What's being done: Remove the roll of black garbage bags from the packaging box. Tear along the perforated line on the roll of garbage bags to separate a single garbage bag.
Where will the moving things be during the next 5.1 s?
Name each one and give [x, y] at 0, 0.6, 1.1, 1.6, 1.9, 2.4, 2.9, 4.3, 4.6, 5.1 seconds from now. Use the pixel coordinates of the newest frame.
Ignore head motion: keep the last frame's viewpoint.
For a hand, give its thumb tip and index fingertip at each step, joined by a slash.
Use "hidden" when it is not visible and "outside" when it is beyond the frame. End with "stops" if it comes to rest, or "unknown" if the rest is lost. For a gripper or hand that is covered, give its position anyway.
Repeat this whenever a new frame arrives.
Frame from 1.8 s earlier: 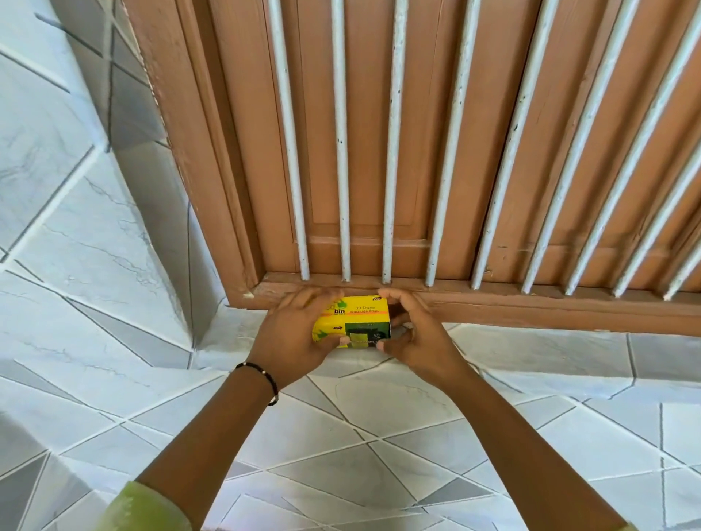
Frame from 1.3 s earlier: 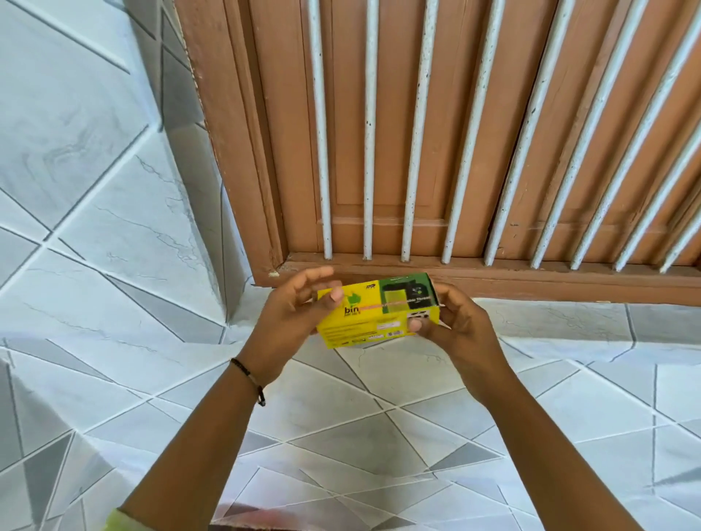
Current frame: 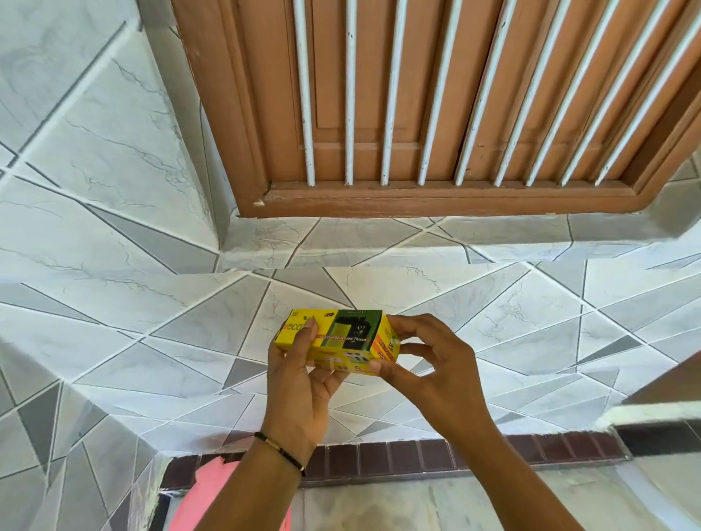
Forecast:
yellow garbage bag box: [337, 340] [344, 337] [341, 326] [340, 327] [337, 326] [350, 326] [363, 320] [312, 225] [327, 218] [329, 219]
roll of black garbage bags: hidden hidden hidden hidden hidden hidden hidden [426, 282] [439, 273] [426, 275]
left hand: [316, 324]/[313, 314] [322, 320]/[323, 313] [325, 313]/[296, 294] [323, 316]/[297, 301] [325, 316]/[289, 298] [347, 322]/[298, 292] [366, 314]/[323, 277] [302, 207]/[268, 209] [323, 202]/[276, 207] [375, 245]/[346, 211]
right hand: [367, 360]/[379, 318] [405, 309]/[423, 300] [405, 330]/[392, 327] [390, 340]/[382, 325] [387, 341]/[379, 323] [386, 349]/[386, 334] [383, 362]/[381, 341] [472, 321]/[445, 299] [489, 301]/[460, 285] [451, 299]/[437, 286]

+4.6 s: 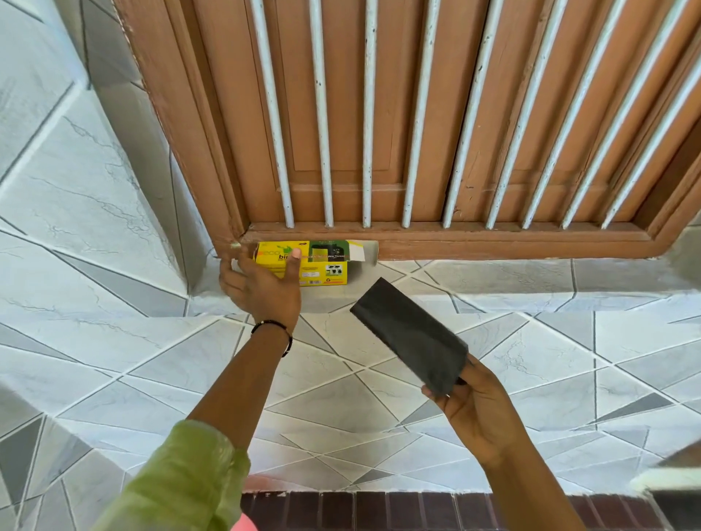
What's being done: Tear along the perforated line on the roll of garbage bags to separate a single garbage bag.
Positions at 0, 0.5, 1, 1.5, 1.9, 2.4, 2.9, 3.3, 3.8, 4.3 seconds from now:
roll of black garbage bags: [409, 334] [397, 334] [402, 393] [418, 409] [439, 415] [443, 419] [440, 439] [426, 441] [461, 433] [405, 448]
left hand: [295, 247]/[250, 250] [338, 300]/[309, 262] [404, 396]/[403, 366] [355, 400]/[370, 400] [287, 374]/[294, 375] [236, 377]/[247, 374] [255, 381]/[237, 401] [282, 388]/[285, 389] [194, 405]/[168, 423] [377, 429]/[380, 399]
right hand: [458, 374]/[435, 346] [418, 367]/[412, 344] [390, 371]/[375, 367] [398, 399]/[377, 389] [410, 413]/[396, 399] [421, 413]/[408, 396] [415, 417]/[404, 401] [398, 421]/[388, 406] [427, 415]/[421, 403] [363, 430]/[355, 408]

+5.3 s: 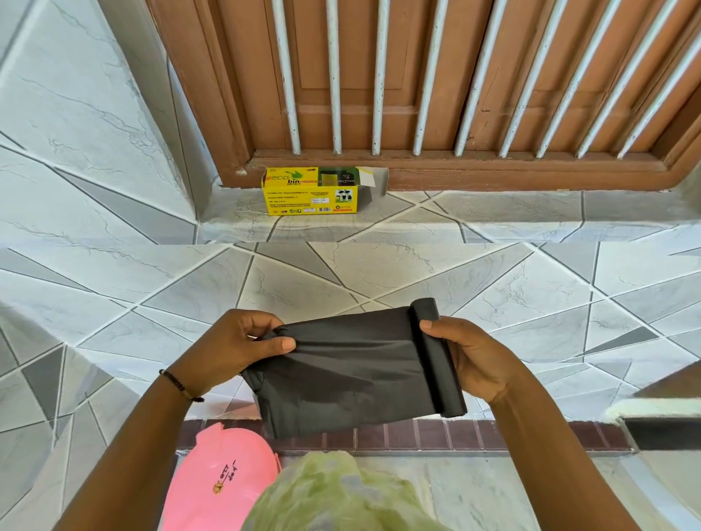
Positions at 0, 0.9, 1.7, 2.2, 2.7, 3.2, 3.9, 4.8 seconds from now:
roll of black garbage bags: [437, 358] [418, 351] [408, 366] [406, 361] [401, 355] [411, 355] [404, 347] [404, 351]
left hand: [300, 336]/[297, 340] [347, 334]/[354, 334] [355, 319]/[366, 330] [356, 314]/[366, 323] [362, 312]/[378, 318] [368, 312]/[378, 329] [370, 305]/[389, 307] [365, 294]/[379, 324]
right hand: [419, 331]/[397, 330] [398, 331]/[389, 333] [373, 325]/[364, 325] [375, 315]/[366, 315] [376, 314]/[375, 315] [380, 311]/[372, 313] [379, 301]/[378, 304] [382, 303]/[388, 309]

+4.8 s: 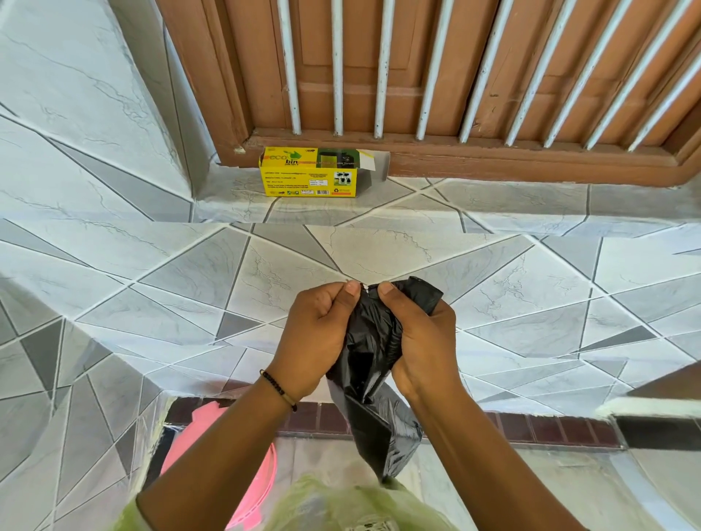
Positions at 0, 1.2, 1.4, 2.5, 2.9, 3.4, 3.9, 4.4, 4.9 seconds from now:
roll of black garbage bags: [393, 337] [390, 336] [390, 337] [434, 339] [410, 349] [378, 331] [305, 329] [303, 353] [309, 347]
left hand: [357, 278]/[370, 309] [356, 278]/[346, 317] [357, 281]/[344, 314] [357, 324]/[358, 331] [391, 305]/[381, 278] [391, 350]/[380, 303] [352, 330]/[359, 306] [346, 328]/[350, 321] [350, 303]/[353, 302]
right hand: [374, 288]/[380, 295] [369, 287]/[375, 293] [371, 288]/[374, 293] [390, 323]/[368, 308] [357, 333]/[369, 286] [390, 349]/[386, 335] [378, 325]/[368, 328] [358, 326]/[357, 340] [352, 306]/[350, 324]

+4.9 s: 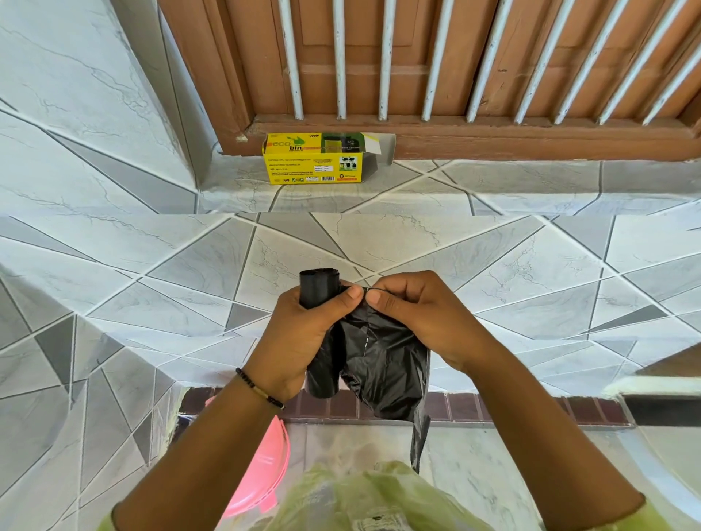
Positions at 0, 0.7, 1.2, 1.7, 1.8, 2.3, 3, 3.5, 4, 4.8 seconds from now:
roll of black garbage bags: [322, 334] [335, 328] [308, 321] [312, 331] [312, 330] [316, 329] [307, 332] [301, 324] [312, 343] [306, 327]
left hand: [362, 289]/[365, 288] [359, 273]/[360, 278] [359, 277]/[368, 280] [357, 297]/[370, 283] [357, 297]/[369, 283] [365, 293]/[372, 280] [366, 322]/[374, 306] [347, 296]/[353, 287] [368, 352]/[381, 319] [359, 323]/[365, 307]
right hand: [364, 293]/[362, 310] [373, 273]/[372, 292] [378, 325]/[368, 305] [379, 309]/[369, 313] [379, 308]/[369, 318] [376, 305]/[370, 311] [385, 335]/[376, 330] [389, 309]/[383, 305] [379, 355]/[378, 346] [383, 329]/[389, 327]

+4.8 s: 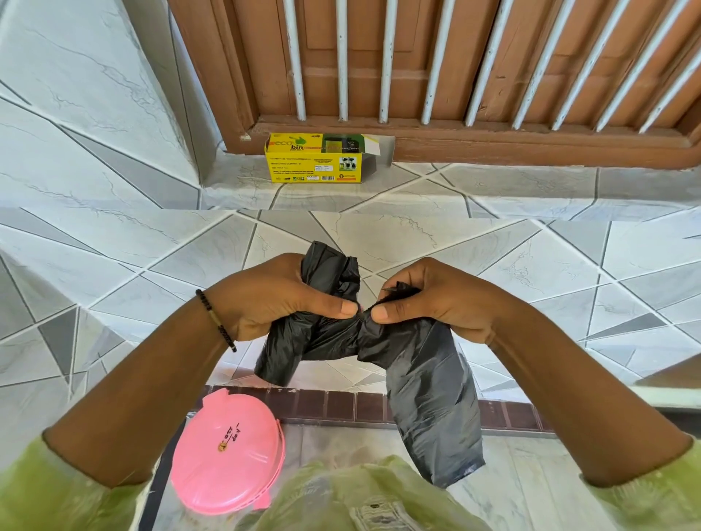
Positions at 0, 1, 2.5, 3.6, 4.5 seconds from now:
roll of black garbage bags: [299, 319] [307, 301] [336, 310] [326, 324] [322, 320]
left hand: [351, 316]/[357, 301] [351, 288]/[355, 278] [372, 293]/[396, 264] [361, 282]/[370, 270] [366, 309]/[382, 275]
right hand: [374, 323]/[379, 320] [364, 283]/[375, 278] [398, 281]/[398, 289] [403, 294]/[397, 274] [386, 299]/[375, 296]

